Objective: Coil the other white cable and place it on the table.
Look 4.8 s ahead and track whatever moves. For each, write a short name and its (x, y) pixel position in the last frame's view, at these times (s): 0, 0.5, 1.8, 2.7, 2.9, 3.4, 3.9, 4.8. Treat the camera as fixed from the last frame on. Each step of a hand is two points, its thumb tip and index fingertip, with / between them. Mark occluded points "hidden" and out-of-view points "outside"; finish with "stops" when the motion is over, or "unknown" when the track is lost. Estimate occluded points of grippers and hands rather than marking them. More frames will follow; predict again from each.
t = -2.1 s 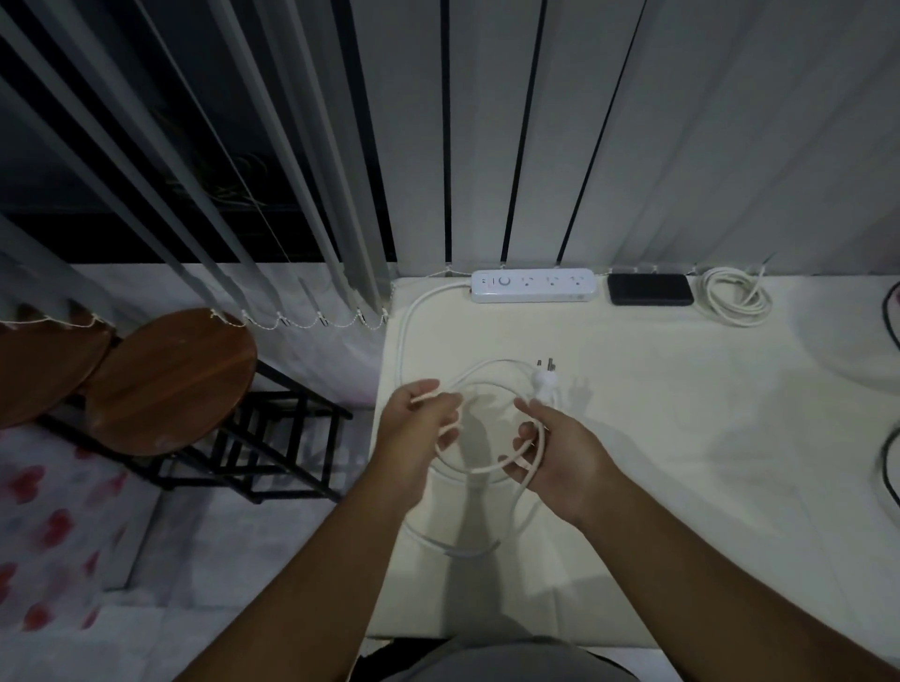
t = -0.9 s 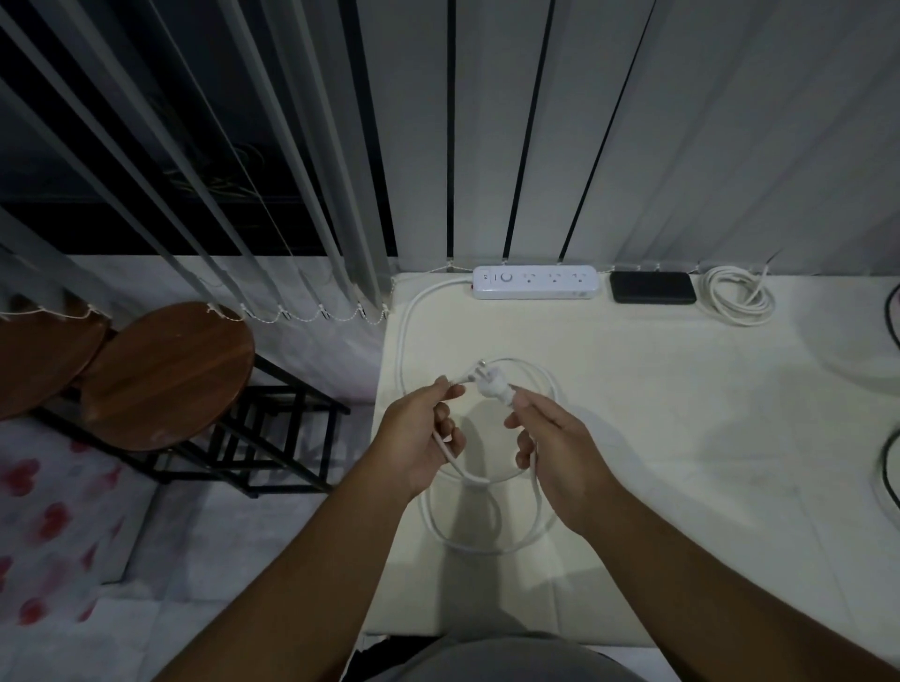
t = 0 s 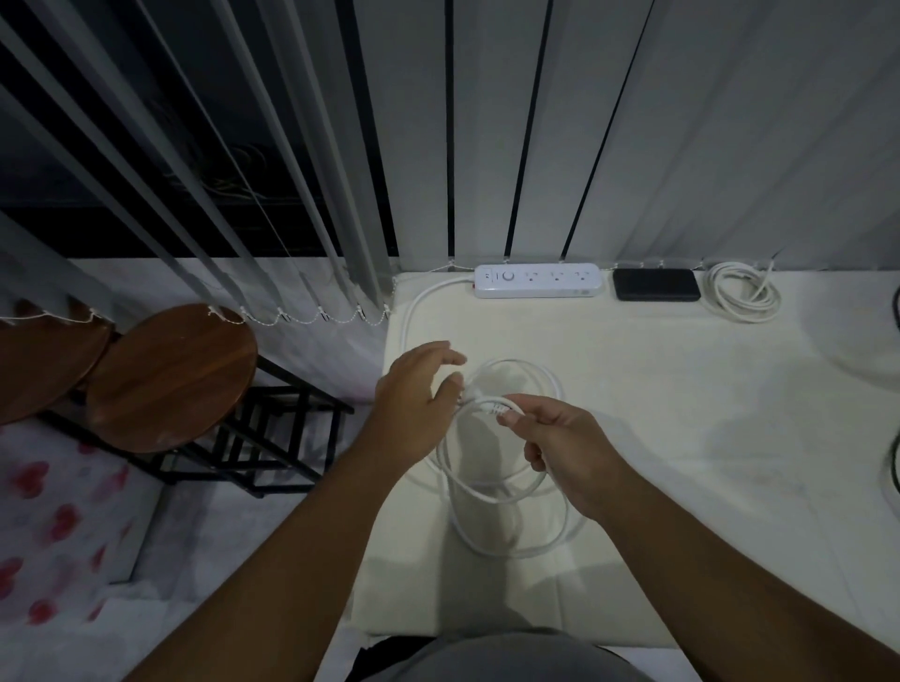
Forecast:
white power strip cable: (492, 453) (493, 451) (496, 428) (494, 430) (496, 421) (493, 412) (495, 408) (486, 415)
left hand: (453, 374)/(463, 365) (487, 394)/(475, 418) (452, 405)/(479, 423) (474, 365)/(493, 399) (471, 351)/(479, 392) (447, 379)/(466, 395) (457, 381)/(473, 401) (451, 421)/(445, 413)
right hand: (504, 413)/(497, 400) (502, 418)/(501, 406) (523, 369)/(503, 384) (515, 389)/(506, 387) (528, 377)/(504, 393) (537, 382)/(510, 411) (547, 383)/(521, 386) (519, 392)/(503, 415)

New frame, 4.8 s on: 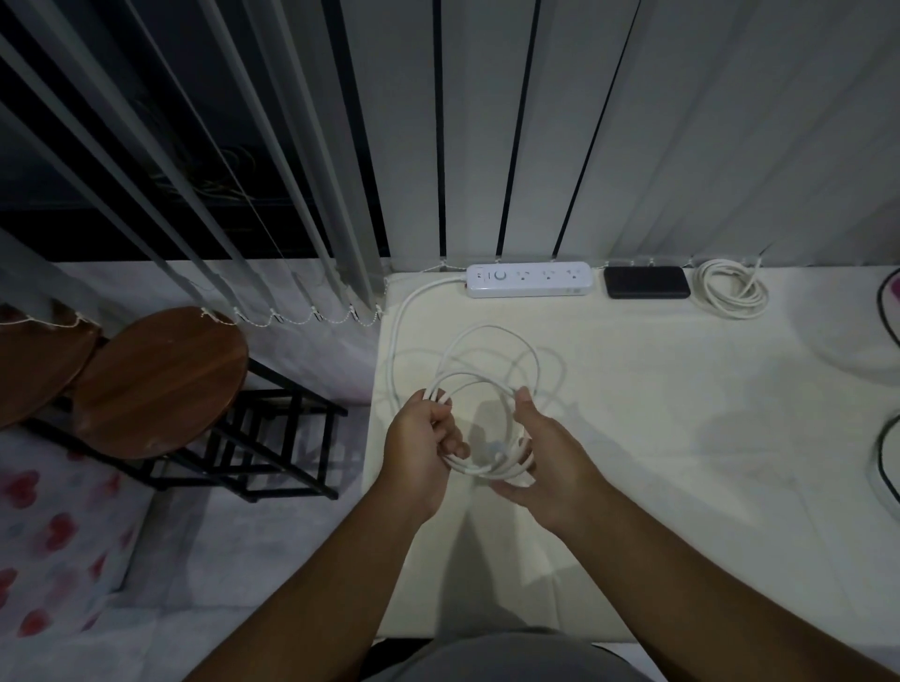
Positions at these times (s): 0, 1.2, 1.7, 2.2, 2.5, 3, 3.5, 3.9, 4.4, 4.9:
white power strip cable: (480, 415) (488, 431) (480, 437) (477, 429) (487, 429) (491, 439) (475, 441) (464, 406) (441, 400) (456, 363)
left hand: (445, 421)/(439, 414) (456, 421)/(439, 438) (448, 416)/(423, 435) (445, 409)/(436, 431) (464, 426)/(467, 430) (481, 403)/(478, 364) (465, 403)/(460, 419) (436, 382)/(432, 391) (422, 373)/(425, 379) (426, 360)/(438, 355)
right hand: (512, 391)/(497, 414) (499, 449)/(494, 425) (497, 435)/(511, 397) (512, 395)/(496, 410) (532, 392)/(510, 405) (522, 375)/(500, 404) (493, 428)/(495, 391) (495, 378)/(483, 385) (456, 330)/(458, 362) (516, 304)/(471, 341)

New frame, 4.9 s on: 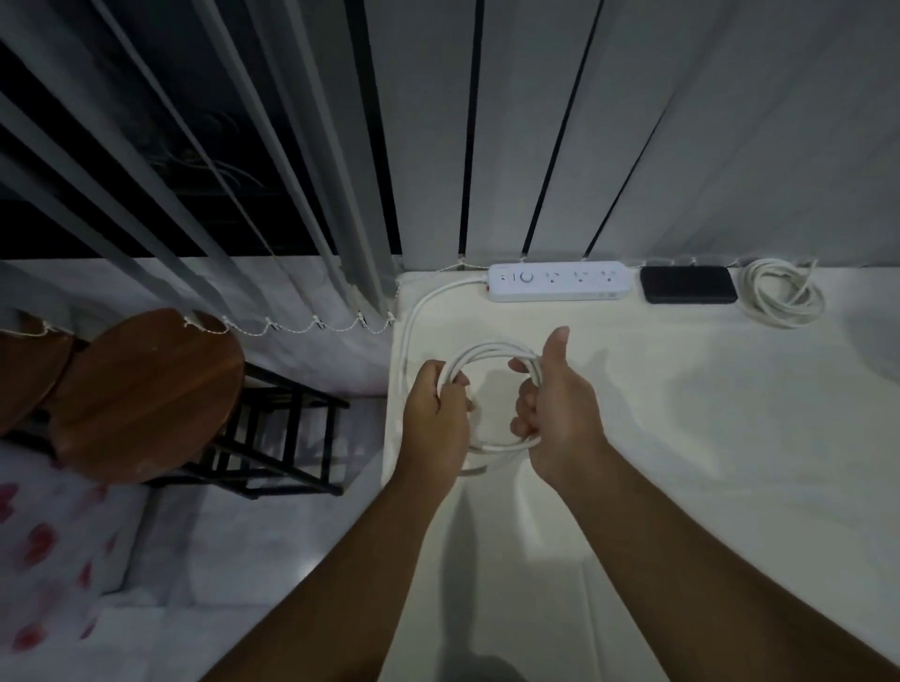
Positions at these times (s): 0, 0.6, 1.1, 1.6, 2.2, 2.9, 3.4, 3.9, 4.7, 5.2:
white power strip cable: (491, 397) (482, 380) (483, 389) (466, 384) (462, 382) (462, 352) (464, 354) (467, 340) stops
left hand: (454, 390)/(470, 388) (438, 349)/(454, 363) (445, 378)/(459, 379) (440, 374)/(447, 374) (442, 375)/(418, 385) (435, 350)/(430, 346) (444, 341)/(449, 333) (440, 340)/(441, 339) (444, 312)/(425, 289) (442, 320)/(428, 296)
right hand: (563, 328)/(506, 369) (523, 353)/(492, 379) (510, 344)/(490, 364) (498, 357)/(496, 394) (495, 354)/(482, 364) (477, 326)/(496, 300) (489, 339)/(475, 320) (487, 317)/(477, 310) (502, 304)/(492, 289) (487, 327)/(502, 300)

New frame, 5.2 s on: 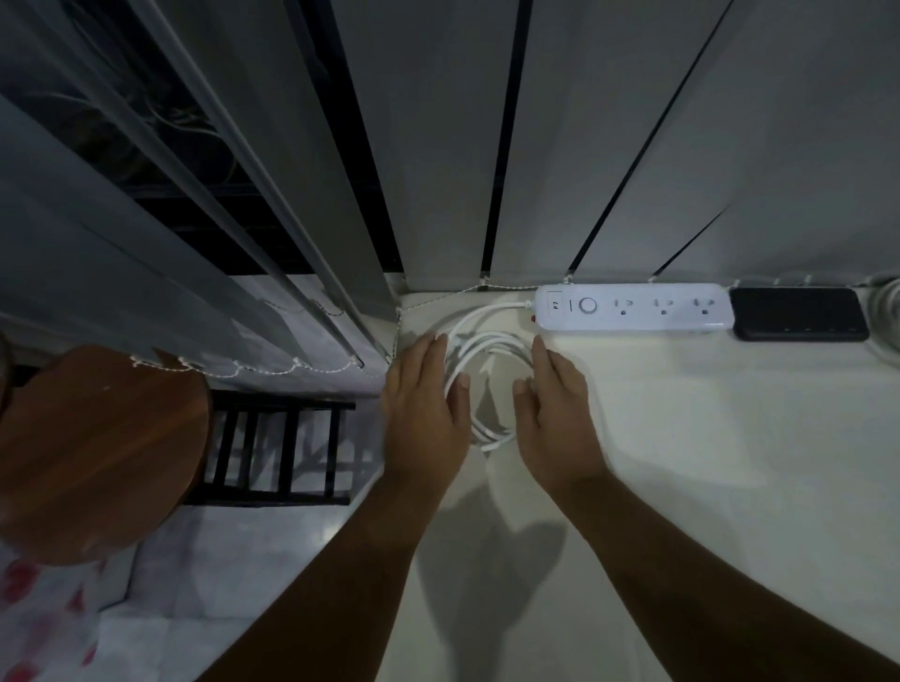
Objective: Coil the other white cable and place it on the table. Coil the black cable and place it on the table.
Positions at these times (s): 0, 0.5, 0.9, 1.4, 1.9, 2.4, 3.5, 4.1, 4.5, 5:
white power strip cable: (488, 385) (485, 370) stops
left hand: (458, 372)/(438, 334) (458, 363)/(441, 316) (464, 361)/(439, 310) (468, 389)/(439, 335) (596, 472)/(547, 404) (889, 661)/(791, 548) outside outside outside outside
right hand: (518, 380)/(538, 338) (480, 397)/(524, 332) (483, 396)/(524, 331) (512, 414)/(539, 354) (635, 490)/(651, 417) outside outside outside outside outside

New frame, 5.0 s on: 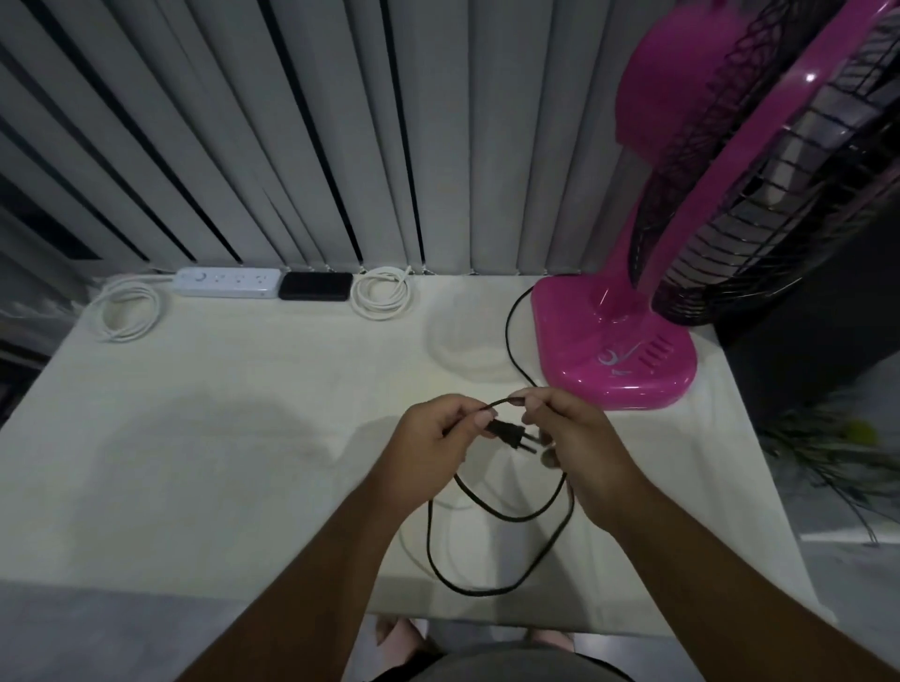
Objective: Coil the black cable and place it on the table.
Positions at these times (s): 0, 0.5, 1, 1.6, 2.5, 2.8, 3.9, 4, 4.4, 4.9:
black fan power cable: (499, 485) (491, 476) (486, 462) (465, 454) (470, 453) (473, 443) (462, 449) (463, 452) (454, 460) (460, 460)
left hand: (483, 411)/(493, 414) (465, 387)/(464, 408) (456, 395)/(464, 419) (421, 377)/(438, 402) (402, 376)/(417, 402) (419, 362)/(447, 388) (431, 393)/(449, 414) (428, 392)/(445, 414) (428, 399)/(421, 409) (432, 397)/(436, 411)
right hand: (531, 399)/(509, 397) (494, 411)/(505, 369) (535, 393)/(528, 385) (511, 430)/(511, 426) (488, 438)/(474, 390) (477, 419)/(485, 376) (491, 388)/(475, 367) (492, 402)/(475, 382) (466, 390)/(455, 389) (481, 392)/(464, 390)

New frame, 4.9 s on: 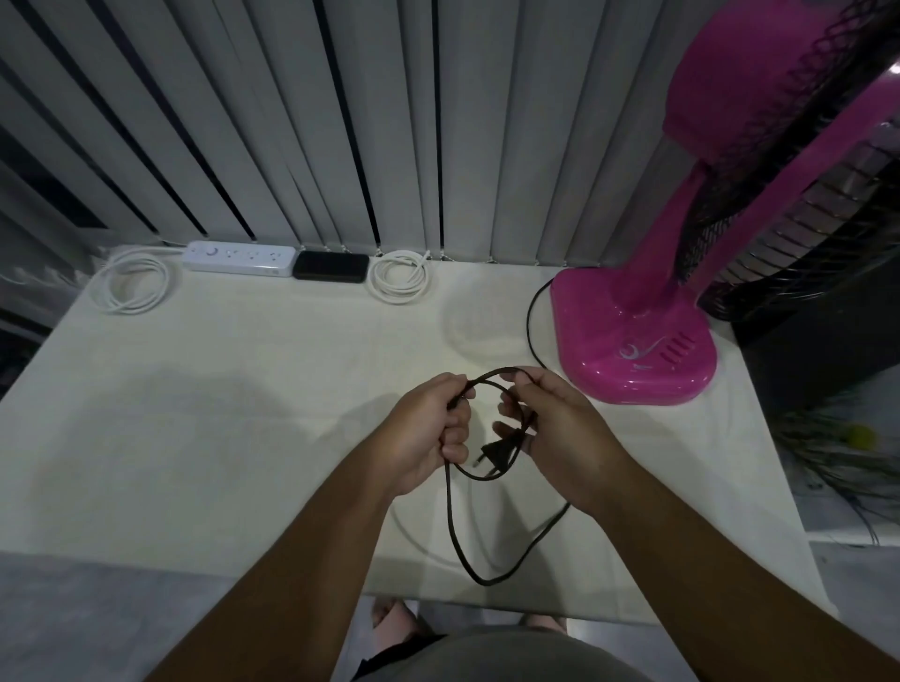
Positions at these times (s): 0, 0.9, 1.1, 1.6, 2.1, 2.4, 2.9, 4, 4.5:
black fan power cable: (491, 447) (481, 444) (478, 442) (493, 426) (495, 423) (493, 458) (484, 459) (496, 444) (500, 438)
left hand: (463, 383)/(467, 397) (443, 372)/(455, 394) (440, 376)/(449, 391) (444, 396)/(486, 401) (474, 409)/(480, 391) (468, 446)/(481, 422) (444, 396)/(468, 385) (474, 400)/(489, 428) (469, 399)/(489, 413)
right hand: (515, 380)/(498, 377) (511, 399)/(491, 393) (509, 402)/(485, 403) (521, 394)/(506, 391) (503, 404)/(499, 406) (491, 412)/(494, 384) (508, 398)/(486, 428) (514, 385)/(502, 379) (525, 414)/(516, 400)

